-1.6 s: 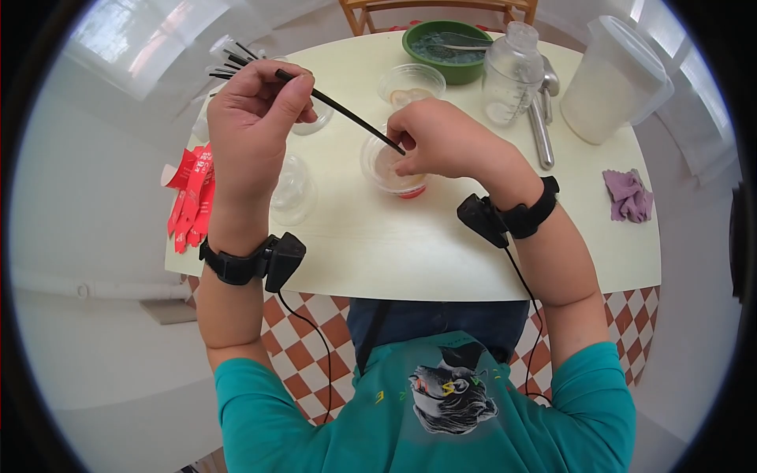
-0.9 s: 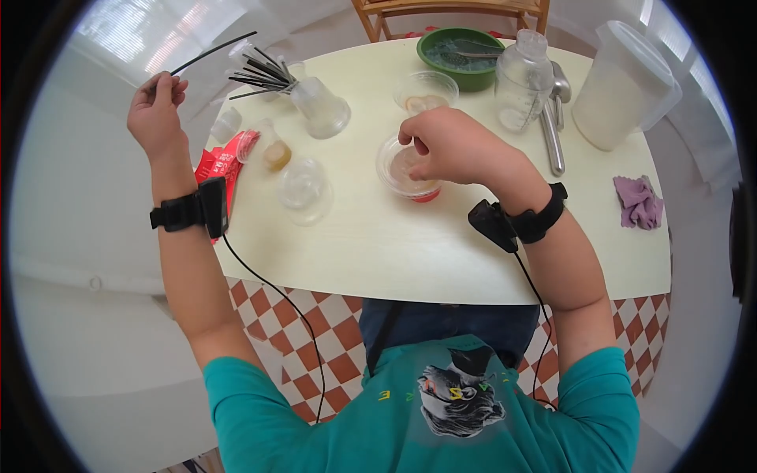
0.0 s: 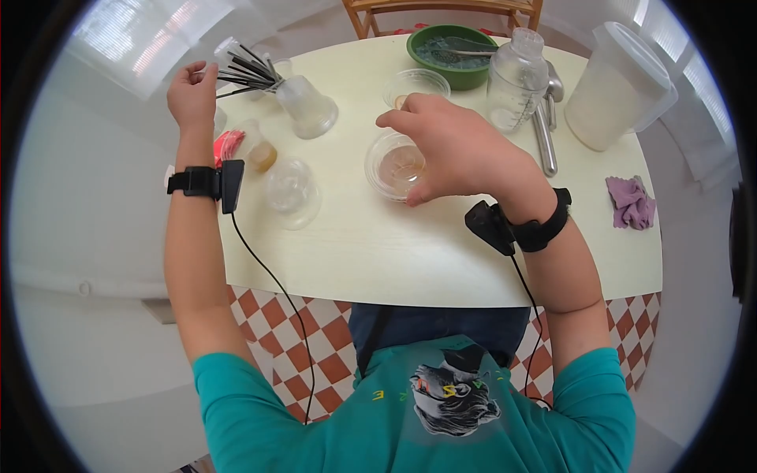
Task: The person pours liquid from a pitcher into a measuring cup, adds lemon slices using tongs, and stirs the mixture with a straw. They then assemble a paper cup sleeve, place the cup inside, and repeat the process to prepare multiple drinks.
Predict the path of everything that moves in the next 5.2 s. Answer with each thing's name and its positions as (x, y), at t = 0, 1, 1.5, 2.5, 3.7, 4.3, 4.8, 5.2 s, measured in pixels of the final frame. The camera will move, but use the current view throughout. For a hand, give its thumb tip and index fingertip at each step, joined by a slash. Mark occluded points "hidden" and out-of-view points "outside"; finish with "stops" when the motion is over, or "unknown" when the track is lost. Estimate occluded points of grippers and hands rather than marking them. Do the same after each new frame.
clear plastic cup lid: (396, 163) (379, 164) (376, 154) (290, 184) stops
clear plastic cup: (401, 171) (385, 172) (389, 174) (377, 163) (378, 127) (393, 110) (461, 65) (447, 66)
red paper cup sleeve: (405, 196) (405, 196) (405, 196) (405, 196) (370, 166) (385, 158) (389, 135) (381, 123)
left hand: (217, 67)/(208, 66) (364, 202)/(362, 188) (356, 196)/(352, 181) (247, 176)/(239, 173) (397, 177)/(366, 99) (395, 177)/(369, 113) (386, 165)/(359, 111) (375, 158)/(347, 109)
right hand: (416, 190)/(388, 124) (394, 196)/(350, 122) (375, 195)/(358, 97) (376, 195)/(353, 113) (364, 174)/(371, 59) (354, 156)/(405, 33) (407, 75)/(458, 20) (405, 92)/(427, 24)

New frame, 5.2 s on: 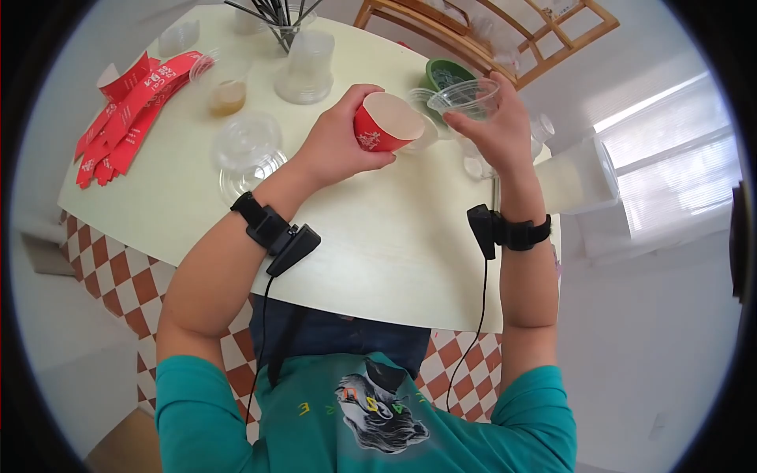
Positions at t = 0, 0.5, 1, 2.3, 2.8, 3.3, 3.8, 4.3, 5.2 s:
clear plastic cup: (464, 106) (448, 105) (448, 106) (328, 36) (301, 61) (307, 61) stops
red paper cup sleeve: (384, 124) (380, 121) (378, 117) (381, 146) (382, 142) (371, 119) (393, 153) (394, 154) (390, 165)
left hand: (392, 159)/(383, 98) (387, 153)/(377, 94) (384, 149)/(373, 92) (373, 183)/(383, 119) (374, 181)/(382, 117) (387, 154)/(372, 91) (376, 124)/(388, 114) (376, 130)/(371, 136) (385, 147)/(381, 147)
right hand: (447, 116)/(492, 75) (451, 117)/(447, 69) (455, 109)/(427, 68) (335, 27)/(289, 16) (293, 51)/(260, 45) (389, 138)/(392, 128) (412, 146)/(420, 155) (398, 159)/(420, 154) (401, 172)/(402, 163)

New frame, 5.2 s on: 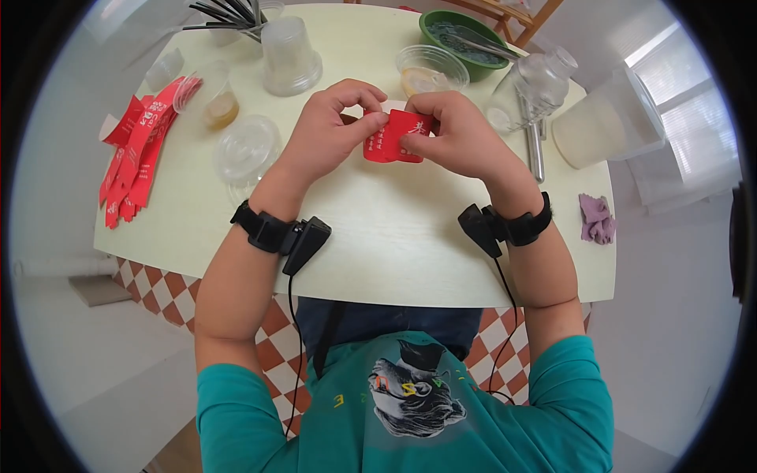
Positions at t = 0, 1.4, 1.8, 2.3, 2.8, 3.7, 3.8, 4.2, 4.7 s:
red paper cup sleeve: (394, 135) (390, 134) (390, 101) (287, 61) (160, 66) (138, 106) (138, 112) (147, 131) (148, 130)
left hand: (383, 117)/(379, 118) (372, 115)/(372, 117) (321, 73)/(327, 78) (163, 81)/(156, 67) (94, 117)/(91, 117) (119, 134)/(119, 132) (122, 145)/(122, 141) (122, 167)/(119, 165) (134, 162)/(123, 169)
right hand: (407, 141)/(409, 129) (407, 150)/(404, 134) (477, 70)/(455, 60) (474, 70)/(476, 78) (426, 119)/(427, 99) (381, 162)/(386, 162) (378, 167)/(384, 166) (376, 173)/(382, 173) (393, 163)/(399, 161)

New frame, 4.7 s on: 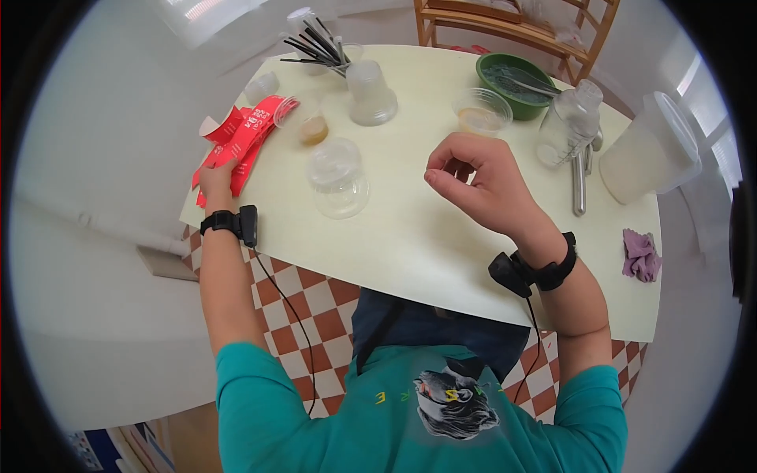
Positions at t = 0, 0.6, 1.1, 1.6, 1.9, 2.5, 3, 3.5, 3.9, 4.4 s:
clear plastic cup with lemon slices: (481, 115) (481, 115) (481, 115) (492, 115) (479, 129) (464, 151) stops
clear shaker bottle: (569, 123) (569, 123) (569, 123) (543, 116) (528, 112) (440, 71) (424, 58) stops
left hand: (232, 159)/(220, 163) (298, 107)/(299, 107) (461, 123)/(444, 97) (507, 138)/(481, 84) (490, 156)/(475, 99) (474, 178)/(463, 118) (475, 177)/(463, 113) stops
right hand: (430, 177)/(436, 177) (505, 111)/(516, 101) (556, 110)/(613, 73) (530, 121)/(570, 70) (518, 118)/(555, 69) (437, 82)/(454, 27) (422, 62)/(446, 22) (612, 107)/(633, 80) (684, 165)/(698, 174) (699, 146)/(684, 138)

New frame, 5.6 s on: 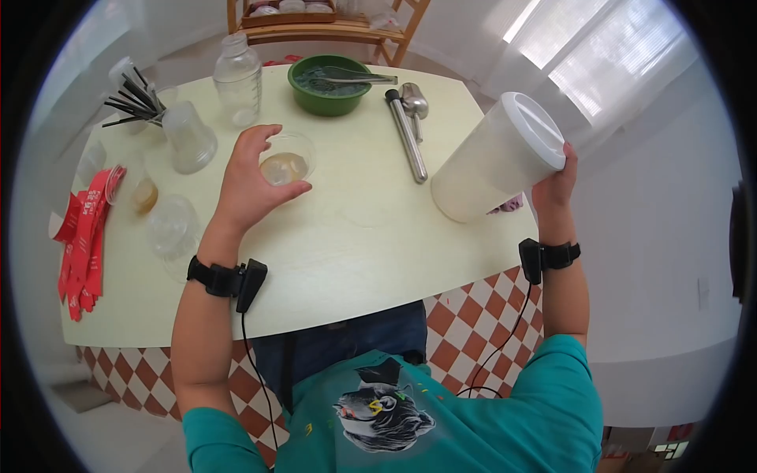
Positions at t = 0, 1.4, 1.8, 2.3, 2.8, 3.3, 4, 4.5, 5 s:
translucent plastic pitcher: (494, 162) (388, 155) (388, 155) (390, 155) (390, 154) stops
white pitcher lid: (533, 130) (410, 97) (408, 98) (410, 98) (413, 97) (492, 93) (459, 169) stops
left hand: (303, 186)/(279, 128) (336, 103)/(337, 105) (334, 98)/(334, 111) (334, 97)/(339, 106) (342, 100)/(346, 106) (338, 103)/(342, 109) (333, 103)/(343, 106) (334, 104)/(342, 107) (331, 90)/(333, 91)
right hand: (567, 143)/(545, 126) (476, 121)/(476, 108) (417, 106)/(409, 83) (419, 101)/(408, 82) (424, 94)/(413, 77) (497, 87)/(492, 83) (453, 161)/(453, 152) (423, 116)/(416, 111) (422, 116)/(414, 111)

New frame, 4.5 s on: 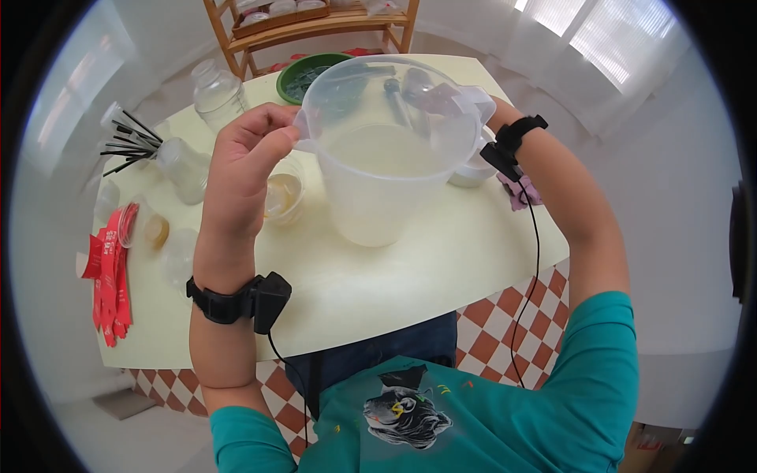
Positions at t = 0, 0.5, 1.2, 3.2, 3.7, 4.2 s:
left hand: (290, 132)/(303, 130) (281, 117)/(292, 113) (286, 223)/(242, 166) unknown
right hand: (429, 107)/(421, 102) (428, 106)/(420, 101) (453, 71)/(454, 71) unknown

